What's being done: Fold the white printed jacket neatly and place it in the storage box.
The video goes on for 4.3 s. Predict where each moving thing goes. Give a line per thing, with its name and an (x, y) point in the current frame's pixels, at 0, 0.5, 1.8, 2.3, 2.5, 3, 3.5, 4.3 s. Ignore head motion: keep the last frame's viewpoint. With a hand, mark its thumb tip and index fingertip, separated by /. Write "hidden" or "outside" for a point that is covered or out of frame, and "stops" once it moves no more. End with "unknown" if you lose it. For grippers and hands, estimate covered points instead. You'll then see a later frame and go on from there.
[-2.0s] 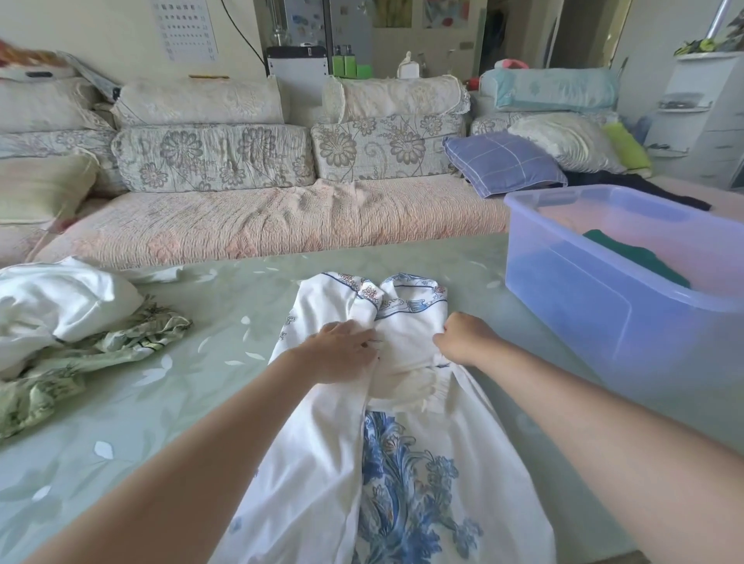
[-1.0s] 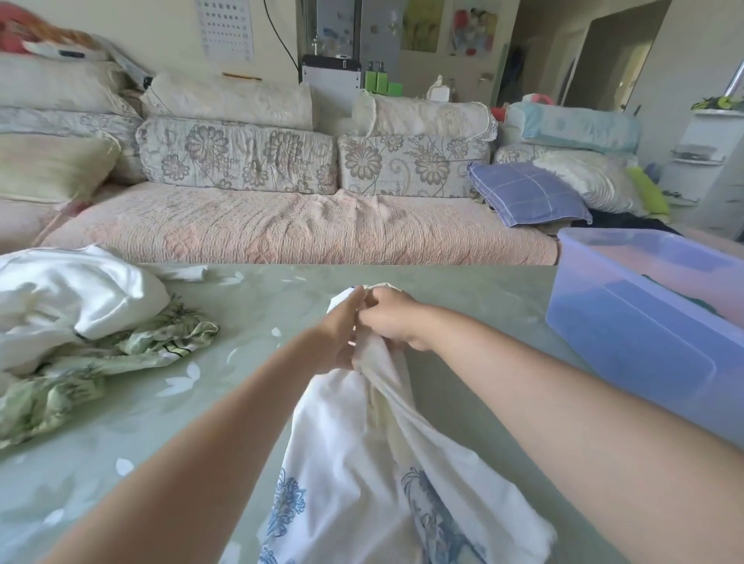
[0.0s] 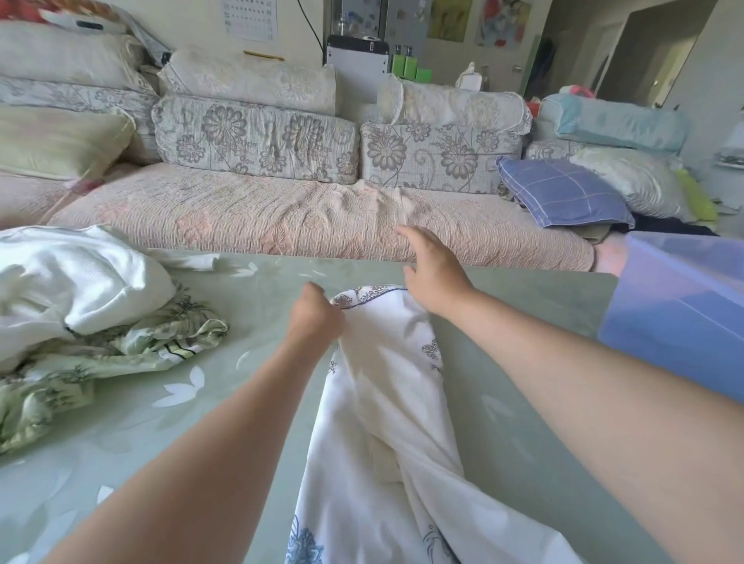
white jacket with blue print: (387, 430) (385, 430) (408, 485) outside outside outside outside (362, 487)
left hand: (328, 314)/(323, 297) (346, 316)/(371, 295) (418, 415)/(439, 406) (401, 403)/(399, 417) (375, 517)/(340, 516) outside outside (327, 361)/(328, 331)
right hand: (412, 268)/(397, 233) (414, 300)/(421, 291) (440, 464)/(448, 437) outside/(418, 545) outside/(371, 554) outside outside (376, 444)/(376, 380)

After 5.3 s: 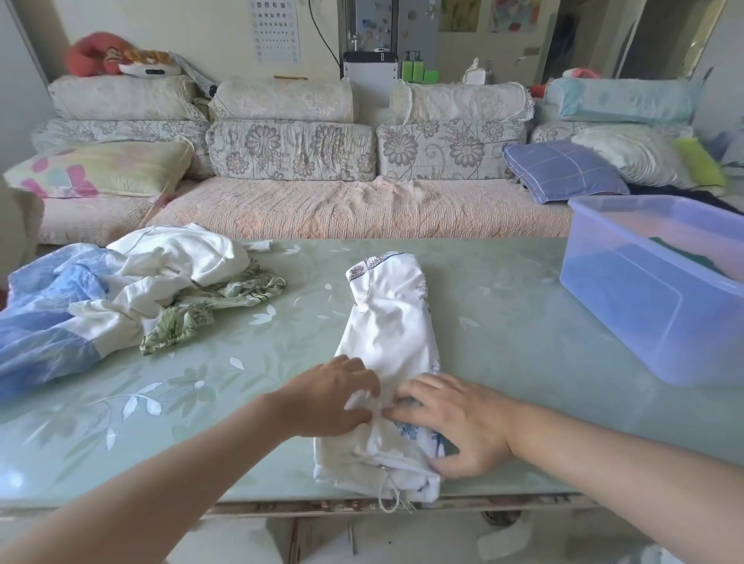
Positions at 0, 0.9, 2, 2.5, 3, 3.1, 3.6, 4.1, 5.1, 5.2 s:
white jacket with blue print: (381, 366) (389, 327) (391, 314) (390, 304) (403, 325) (405, 331) (410, 325) (406, 327) (401, 331) (411, 333)
left hand: (372, 410)/(379, 387) (359, 348)/(362, 318) (385, 288)/(389, 285) (394, 340)/(392, 300) (377, 332)/(372, 345) (379, 329)/(381, 341) (407, 321)/(414, 311) (400, 317)/(402, 310) (375, 301)/(389, 291) (398, 295)/(408, 291)
right hand: (425, 458)/(387, 406) (408, 314)/(406, 332) (407, 290)/(411, 285) (407, 358)/(394, 304) (440, 323)/(438, 330) (442, 323)/(442, 327) (443, 319)/(430, 320) (420, 370)/(408, 307) (425, 301)/(423, 293) (421, 299)/(416, 292)

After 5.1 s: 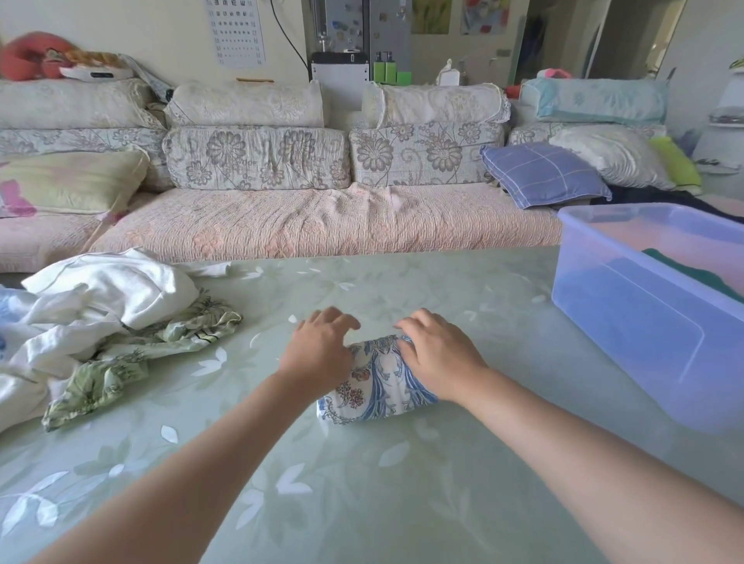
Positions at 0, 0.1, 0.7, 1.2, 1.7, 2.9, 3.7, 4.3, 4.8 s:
white jacket with blue print: (375, 378) (387, 380) (386, 389) (382, 415) (392, 410) (449, 438) (623, 306) outside outside
left hand: (342, 344)/(359, 328) (369, 337)/(382, 328) (377, 349)/(376, 340) (361, 392)/(318, 386) (390, 387)/(377, 379) (413, 432)/(414, 425) (563, 319)/(580, 286) outside (721, 356)/(711, 332)
right hand: (402, 340)/(399, 328) (398, 337)/(391, 328) (385, 354)/(382, 340) (380, 404)/(399, 385) (395, 416)/(410, 365) (459, 474)/(438, 386) (628, 320)/(601, 271) outside outside/(737, 343)

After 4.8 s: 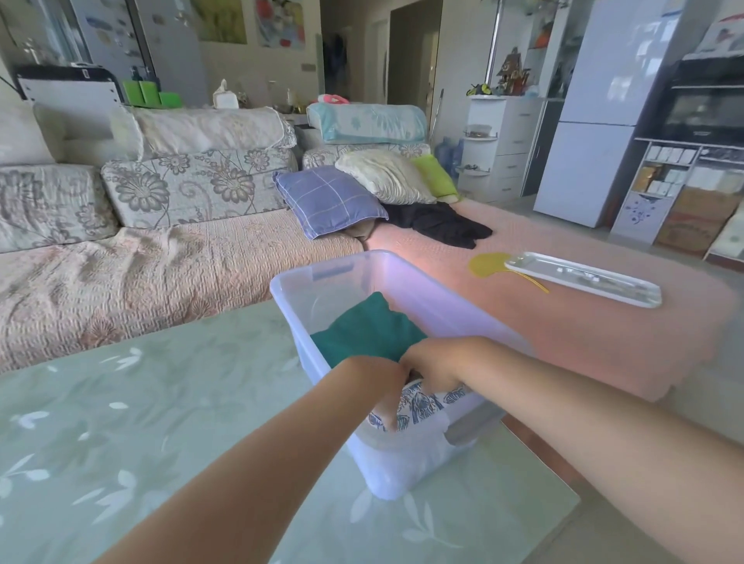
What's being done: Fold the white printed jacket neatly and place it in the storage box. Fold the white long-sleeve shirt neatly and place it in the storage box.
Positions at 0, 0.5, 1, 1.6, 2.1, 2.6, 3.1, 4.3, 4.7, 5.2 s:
left hand: (392, 423)/(392, 393) (398, 415)/(394, 407) (398, 356)/(388, 352) (59, 360)/(73, 349) outside outside outside outside outside outside
right hand: (432, 381)/(413, 396) (431, 390)/(411, 396) (414, 348)/(404, 352) (73, 365)/(90, 390) outside outside outside outside (63, 525)/(37, 474) outside

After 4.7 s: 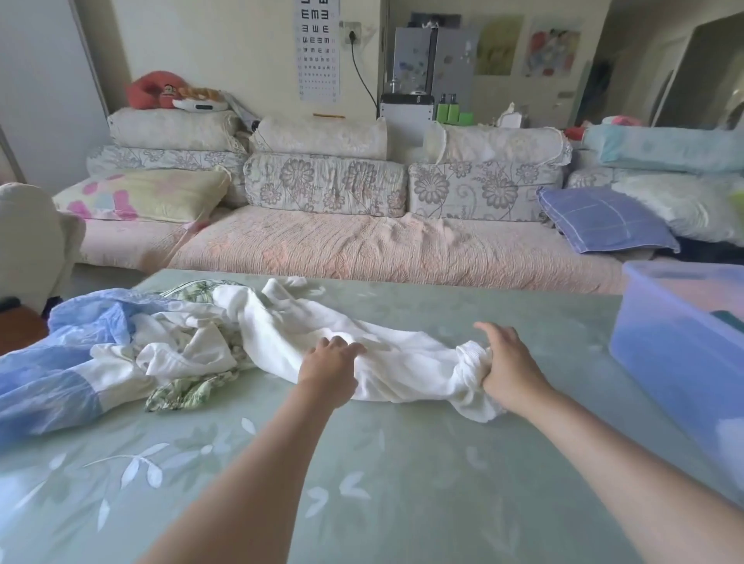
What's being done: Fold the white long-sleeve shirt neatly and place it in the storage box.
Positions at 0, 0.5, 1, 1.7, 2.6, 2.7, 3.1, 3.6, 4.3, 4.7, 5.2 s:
white long-sleeve shirt: (360, 358) (361, 359) (354, 368) (357, 404) (340, 396) (341, 395) (400, 445) (409, 463) (411, 444) (385, 402) (389, 403)
left hand: (353, 373)/(362, 341) (371, 382)/(369, 367) (269, 365)/(274, 344) (259, 395)/(262, 390) (371, 479)/(377, 444) (363, 452)/(367, 441) (372, 446)/(398, 459) (426, 437)/(457, 387) (387, 331)/(394, 336) (376, 323)/(371, 271) (406, 357)/(429, 321)
right hand: (490, 372)/(472, 335) (446, 399)/(421, 375) (435, 412)/(436, 392) (441, 418)/(439, 380) (404, 392)/(393, 395) (412, 395)/(401, 397) (485, 410)/(478, 429) (500, 402)/(457, 354) (453, 334)/(459, 344) (424, 329)/(414, 289) (425, 351)/(440, 355)

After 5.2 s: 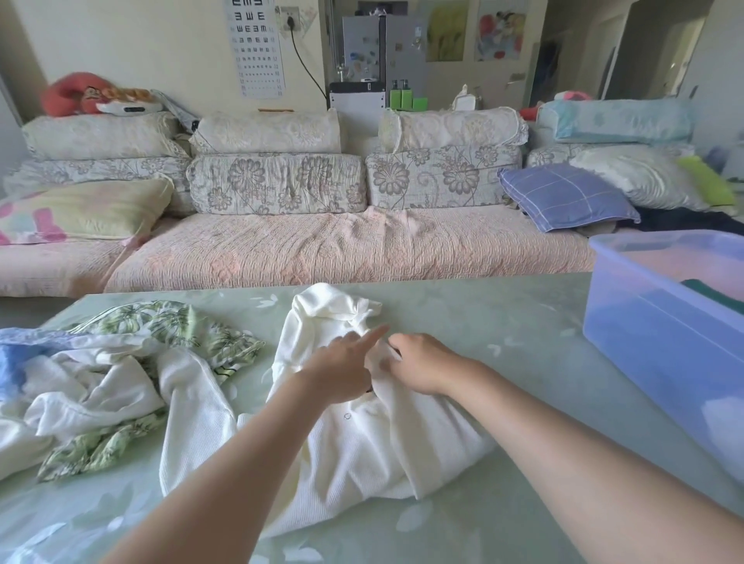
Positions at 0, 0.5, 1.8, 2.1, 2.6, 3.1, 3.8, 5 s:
white long-sleeve shirt: (355, 419) (335, 413) (361, 401) (406, 412) (403, 423) (364, 448) (360, 428) (371, 344)
left hand: (360, 371)/(384, 325) (301, 347)/(306, 331) (347, 310)/(356, 311) (421, 373)/(433, 334) (379, 487)/(401, 431) (321, 455)/(311, 468) (296, 369)/(299, 368) (353, 349)/(346, 357)
right hand: (381, 362)/(398, 364) (397, 392)/(401, 388) (414, 372)/(435, 379) (511, 346)/(511, 342) (478, 467)/(428, 431) (431, 419)/(452, 434) (380, 352)/(363, 347) (387, 369)/(382, 379)

